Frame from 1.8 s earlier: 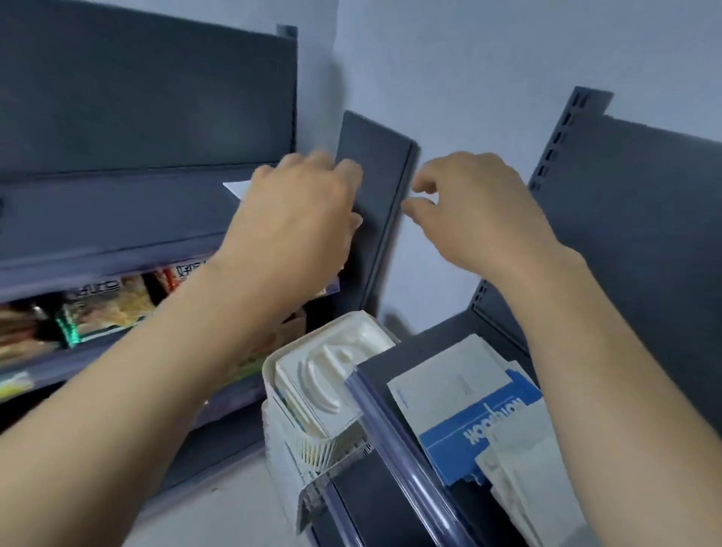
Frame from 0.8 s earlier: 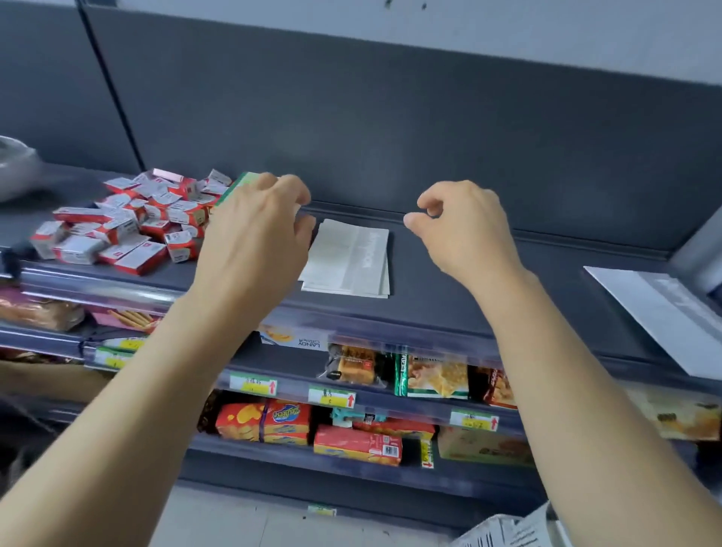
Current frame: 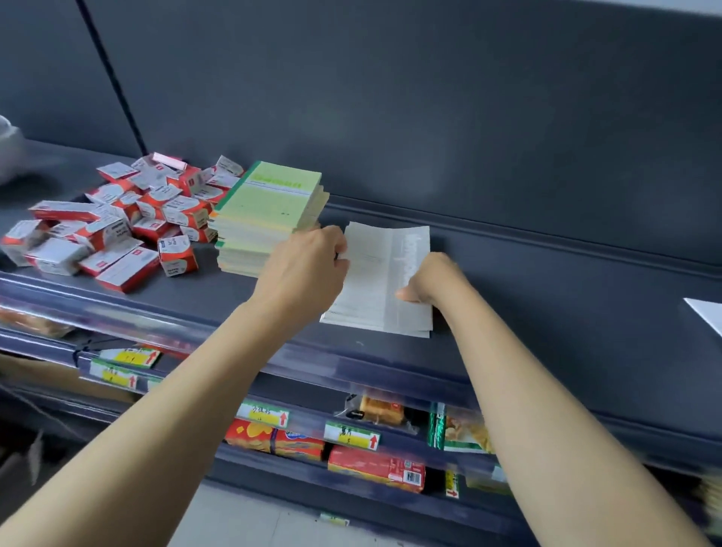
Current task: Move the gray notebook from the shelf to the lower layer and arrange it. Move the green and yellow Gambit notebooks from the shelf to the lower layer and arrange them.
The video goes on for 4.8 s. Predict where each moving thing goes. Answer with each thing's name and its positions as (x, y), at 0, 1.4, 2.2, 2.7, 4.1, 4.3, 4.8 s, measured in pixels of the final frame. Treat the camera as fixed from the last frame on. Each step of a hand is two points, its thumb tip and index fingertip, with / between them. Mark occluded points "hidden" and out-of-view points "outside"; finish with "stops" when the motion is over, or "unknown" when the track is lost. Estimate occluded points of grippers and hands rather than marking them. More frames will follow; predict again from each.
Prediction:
gray Notebook-brand notebook: (381, 274) (636, 237) hidden hidden hidden hidden hidden
left hand: (339, 253)/(337, 248) (418, 241)/(418, 233) unknown
right hand: (399, 293)/(424, 279) outside/(719, 282) unknown

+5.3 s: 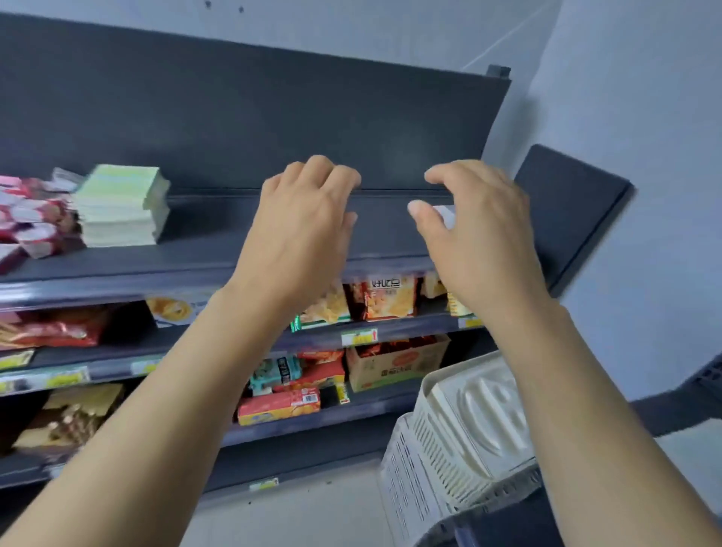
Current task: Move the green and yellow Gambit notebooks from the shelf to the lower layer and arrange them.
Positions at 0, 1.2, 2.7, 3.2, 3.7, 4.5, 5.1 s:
green Gambit notebook: (117, 184) (117, 184) (48, 154) (53, 157) (162, 130) (344, 206) (343, 224)
yellow Gambit notebook: hidden hidden (153, 207) (186, 207) (288, 176) (419, 214) (405, 233)
left hand: (342, 210)/(346, 180) (37, 178)/(41, 173) (7, 156)/(14, 169) (11, 159)/(13, 170) (118, 133)/(116, 136) (324, 205)/(323, 208) (326, 226)/(326, 237)
right hand: (417, 198)/(426, 173) (134, 152)/(142, 147) (107, 185)/(125, 191) (163, 187)/(161, 179) (263, 158)/(259, 149) (434, 192)/(428, 189) (421, 207)/(419, 205)

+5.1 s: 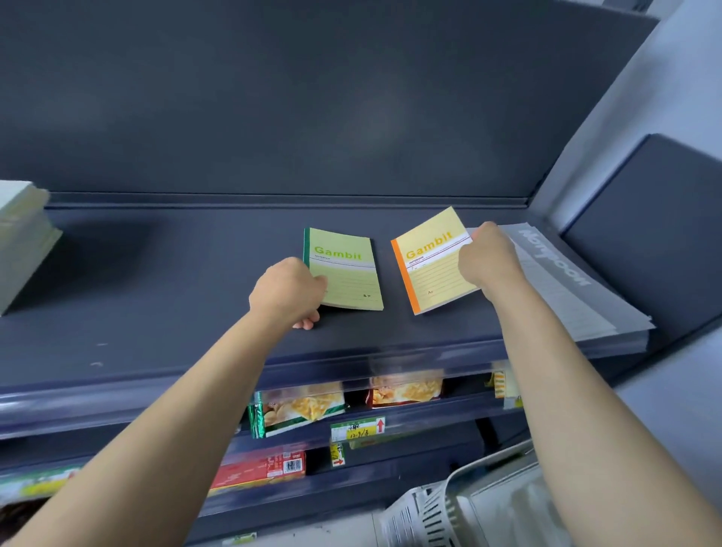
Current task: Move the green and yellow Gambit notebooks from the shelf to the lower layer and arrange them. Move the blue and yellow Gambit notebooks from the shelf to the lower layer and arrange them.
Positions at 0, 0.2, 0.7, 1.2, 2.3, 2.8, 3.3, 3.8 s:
yellow Gambit notebook: (437, 261) (435, 263) (431, 256) (428, 263) (428, 274) (418, 267) stops
gray Gambit notebook: (14, 196) (14, 196) (14, 196) (14, 196) (14, 196) (14, 196) outside outside
left hand: (313, 278)/(310, 300) (315, 282)/(305, 301) (312, 259)/(290, 270) (305, 244)/(293, 249) (304, 216)/(295, 221) (109, 199)/(93, 201) outside outside
right hand: (475, 250)/(470, 241) (475, 252)/(471, 241) (473, 249)/(463, 238) (470, 259)/(463, 249) (470, 273)/(463, 272) (225, 163)/(250, 165) outside outside

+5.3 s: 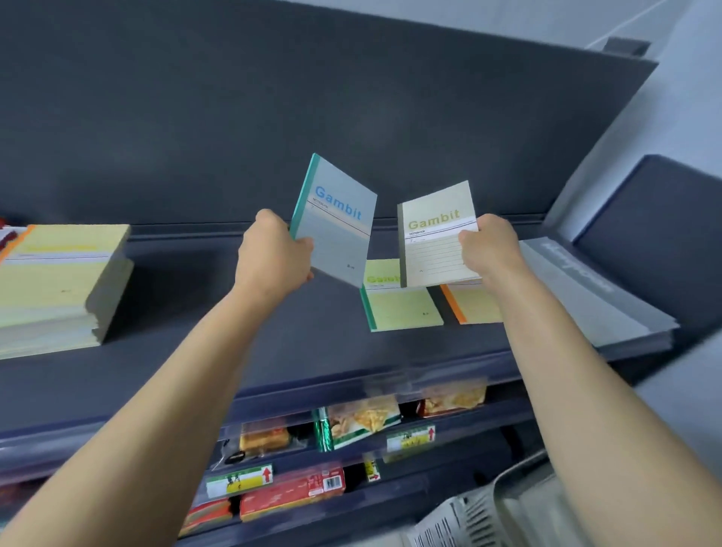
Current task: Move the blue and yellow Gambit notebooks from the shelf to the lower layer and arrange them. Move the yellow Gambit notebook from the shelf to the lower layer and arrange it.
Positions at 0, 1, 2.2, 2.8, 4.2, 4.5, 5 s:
gray Gambit notebook: (439, 235) (416, 298) hidden hidden hidden hidden hidden
blue Gambit notebook: (335, 221) (374, 271) (395, 290) stops
yellow Gambit notebook: (56, 266) (56, 266) (52, 268) (102, 249) (483, 266) (483, 283) (511, 300)
yellow Gambit notebook: hidden hidden hidden (30, 276) (386, 228) (405, 244) (458, 275)
left hand: (300, 236)/(287, 233) (352, 284)/(345, 289) outside outside (372, 235)/(361, 235) (396, 251)/(386, 251) (457, 283)/(456, 285)
right hand: (472, 235)/(461, 237) (456, 257)/(467, 260) (67, 260)/(118, 266) (111, 251)/(125, 249) (511, 262)/(503, 261) (494, 283)/(513, 285) (525, 245)/(542, 252)

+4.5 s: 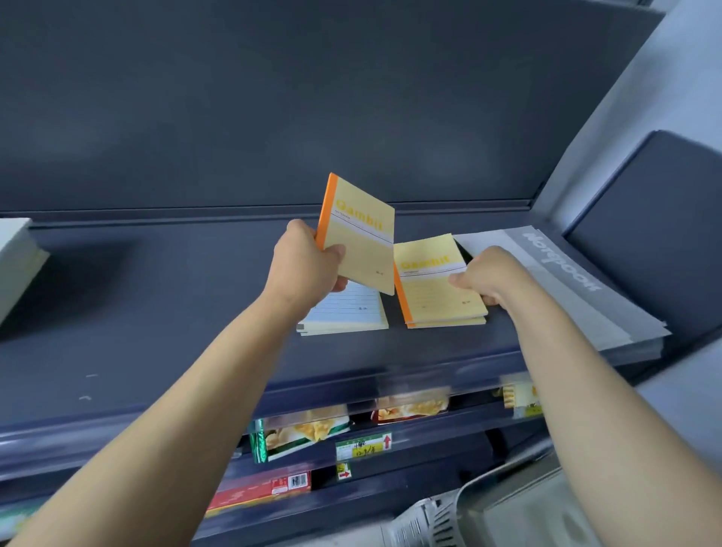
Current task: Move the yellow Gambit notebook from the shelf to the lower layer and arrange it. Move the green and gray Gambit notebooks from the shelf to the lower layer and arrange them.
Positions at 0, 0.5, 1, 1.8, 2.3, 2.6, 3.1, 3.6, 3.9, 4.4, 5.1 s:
blue Gambit notebook: (347, 306) (347, 306) (347, 306) (347, 306) (347, 306) (347, 306) (347, 306) (347, 306) (347, 306) (347, 306) (330, 283)
yellow Gambit notebook: (438, 280) (467, 301) hidden hidden hidden hidden hidden hidden hidden hidden hidden
yellow Gambit notebook: (358, 233) (442, 271) (391, 337) stops
gray Gambit notebook: (11, 237) (11, 237) (11, 237) outside outside outside outside (296, 200) (337, 228) (391, 218) (375, 247)
green Gambit notebook: hidden hidden hidden hidden outside outside outside (88, 251) (147, 291) (194, 318) (136, 373)
left hand: (330, 242)/(322, 242) (407, 280)/(405, 282) (344, 245)/(328, 253) outside outside outside outside (138, 259)/(119, 258) (177, 293)/(167, 298) (199, 317)/(180, 322) (313, 290)/(288, 303)
right hand: (456, 279)/(475, 282) (489, 237)/(504, 245) (401, 199)/(417, 215) outside outside outside/(0, 176) (90, 182)/(96, 175) (348, 199)/(346, 190) (381, 224)/(380, 215) (437, 214)/(429, 206) (415, 238)/(410, 230)

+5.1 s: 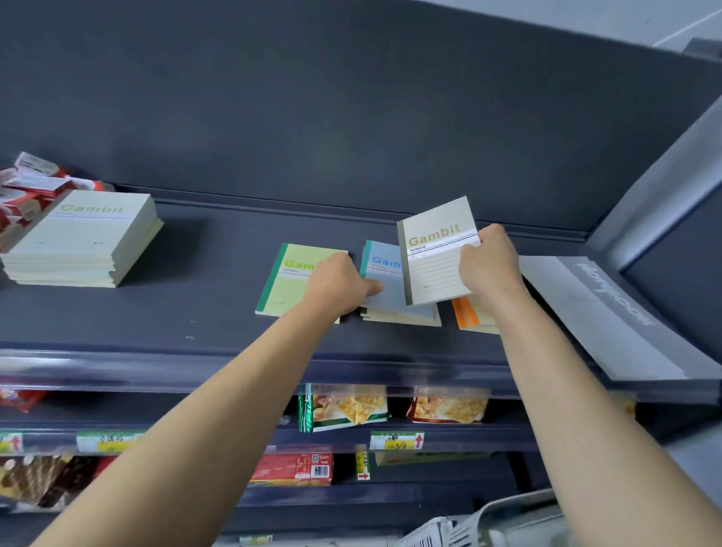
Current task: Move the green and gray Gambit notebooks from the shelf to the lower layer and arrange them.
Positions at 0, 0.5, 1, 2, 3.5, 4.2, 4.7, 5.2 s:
blue Gambit notebook: (391, 280) (378, 265) (324, 240) (294, 279) stops
gray Gambit notebook: (440, 250) (442, 251) (420, 257) (393, 291) stops
gray Gambit notebook: (81, 226) (81, 226) (81, 226) (81, 226) (160, 196) (345, 183) (461, 219) (491, 228)
green Gambit notebook: hidden hidden hidden hidden (76, 225) (212, 191) (318, 234) (374, 253)
left hand: (378, 281)/(356, 289) (339, 274)/(330, 277) (281, 264)/(284, 259) (261, 269)/(248, 269) (60, 237)/(30, 243) (175, 210)/(173, 209) (286, 247)/(284, 251) (344, 263)/(342, 264)
right hand: (478, 247)/(473, 240) (479, 247)/(476, 240) (457, 254)/(457, 243) (373, 258)/(373, 264) (186, 208)/(189, 205) (378, 202)/(374, 196) (498, 244)/(485, 235) (527, 254)/(510, 248)

